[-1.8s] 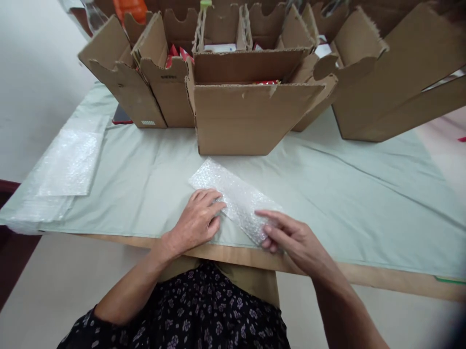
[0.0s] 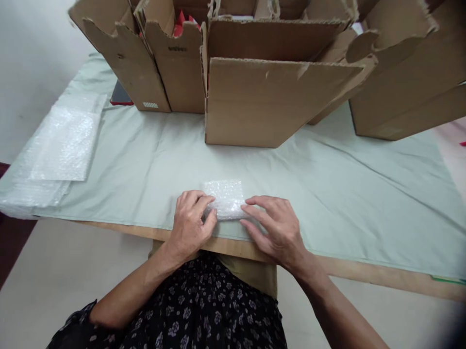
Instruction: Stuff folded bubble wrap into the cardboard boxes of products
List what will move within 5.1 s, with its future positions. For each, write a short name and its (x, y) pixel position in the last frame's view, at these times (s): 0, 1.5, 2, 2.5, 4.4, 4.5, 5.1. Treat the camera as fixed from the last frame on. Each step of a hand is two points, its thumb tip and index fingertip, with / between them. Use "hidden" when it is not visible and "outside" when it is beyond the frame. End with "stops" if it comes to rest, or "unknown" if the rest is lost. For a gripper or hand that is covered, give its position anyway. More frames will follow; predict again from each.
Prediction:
bubble wrap sheet: (225, 200) hidden (295, 104) hidden hidden hidden hidden
cardboard box with red snack bag: (262, 89) (268, 97) (259, 96) (268, 87) (448, 179) (448, 170) (440, 137)
left hand: (211, 206)/(216, 199) (213, 112)/(222, 108) (210, 113)/(224, 110) (203, 117)/(185, 69) (327, 205)/(337, 172) (329, 209)/(342, 175) (320, 216)/(354, 181)

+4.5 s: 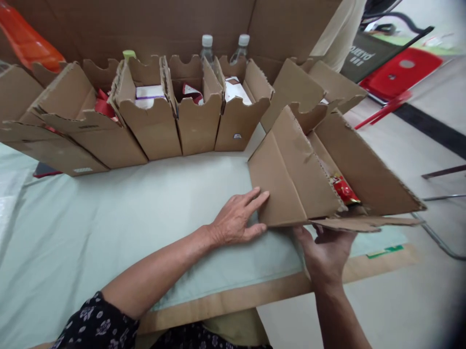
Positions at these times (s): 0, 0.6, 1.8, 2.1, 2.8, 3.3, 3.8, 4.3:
cardboard box with red snack bag: (317, 179) (305, 156) (287, 122) (283, 119) (270, 101) stops
cardboard box with white carton: (240, 105) (240, 105) (240, 105) (240, 105) (232, 103) (299, 201) (232, 183) (179, 148)
left hand: (267, 227)/(267, 193) (264, 235)/(275, 196) (259, 236)/(265, 220) (260, 235)/(266, 221) (250, 205)/(252, 193) (204, 162)/(206, 157) (153, 185)/(174, 179) (133, 179)/(139, 170)

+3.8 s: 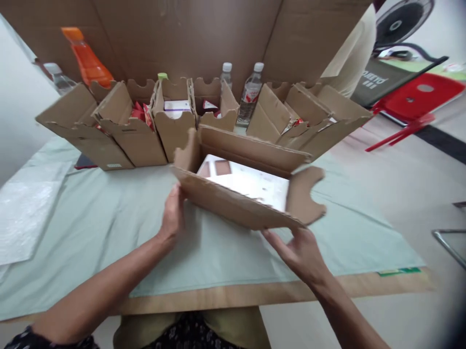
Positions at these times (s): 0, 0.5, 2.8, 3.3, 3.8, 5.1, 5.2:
cardboard box with white carton: (244, 184) (201, 153) (197, 156) stops
bubble wrap sheet: (22, 218) (22, 218) outside outside (179, 228) (208, 261) (207, 258)
left hand: (176, 181)/(192, 179) (158, 175)/(163, 169) (18, 219)/(4, 208) (8, 227)/(15, 224) (210, 271)/(210, 260) (184, 227)/(191, 214) (183, 250)/(191, 240)
right hand: (263, 226)/(268, 216) (221, 182)/(225, 177) unknown

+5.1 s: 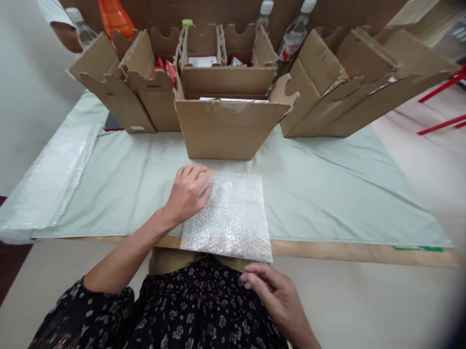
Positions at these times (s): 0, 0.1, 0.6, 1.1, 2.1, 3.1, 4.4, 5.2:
bubble wrap sheet: (229, 215) (229, 213) (225, 212) (229, 206) (234, 188) (229, 212) (227, 203) (226, 201)
left hand: (208, 187)/(214, 176) (206, 206)/(214, 198) (203, 240)/(210, 216) (195, 201)/(196, 205) (193, 188)/(195, 177) (197, 186)/(205, 170) (219, 217)/(220, 193) (221, 211)/(221, 203)
right hand: (248, 271)/(242, 268) (263, 270)/(258, 261) (263, 247)/(249, 242) (261, 206)/(261, 198) (272, 197)/(267, 187) (252, 213)/(253, 199) (243, 213)/(242, 213) (240, 221)/(230, 215)

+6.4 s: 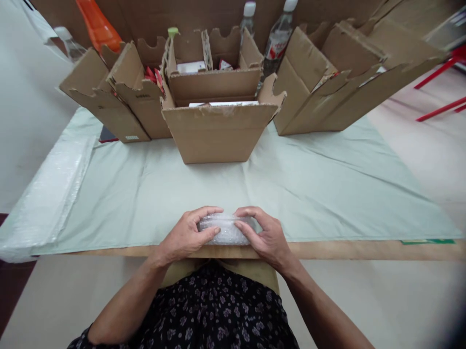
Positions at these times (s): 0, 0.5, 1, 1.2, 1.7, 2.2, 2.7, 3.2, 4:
cardboard box with white carton: (218, 118) (218, 118) (221, 122) (216, 125) (218, 126) (220, 124) (218, 129) (213, 122) (221, 145)
bubble wrap sheet: (227, 230) (247, 197) (208, 33) (189, 67) (183, 104) (181, 101) (183, 124) (178, 111) (171, 148)
left hand: (217, 227)/(222, 211) (209, 186)/(211, 168) (178, 139)/(183, 133) (178, 144)/(184, 134) (178, 145)/(184, 134) (180, 147)/(185, 133) (180, 147)/(185, 132) (171, 141)/(164, 117) (186, 179)/(173, 161)
right hand: (237, 220)/(236, 215) (264, 201)/(264, 196) (231, 45)/(237, 38) (204, 79)/(204, 63) (180, 104)/(196, 89) (176, 85)/(179, 87) (179, 111)/(185, 117) (196, 100)/(189, 112) (241, 165)/(245, 154)

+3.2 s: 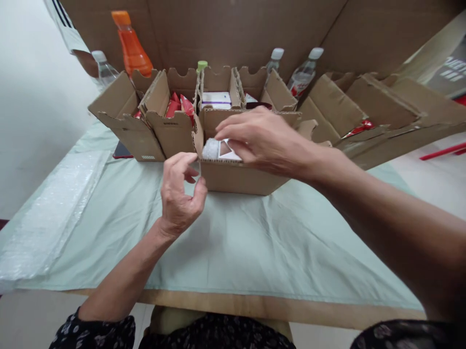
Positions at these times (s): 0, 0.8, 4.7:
cardboard box with white carton: (248, 165) (249, 184) (301, 126)
bubble wrap sheet: (210, 149) (196, 184) hidden
left hand: (198, 178)/(198, 156) (207, 219)/(193, 196) (279, 162)/(271, 160)
right hand: (233, 142)/(222, 151) (273, 214)/(274, 198) (313, 177)/(310, 170)

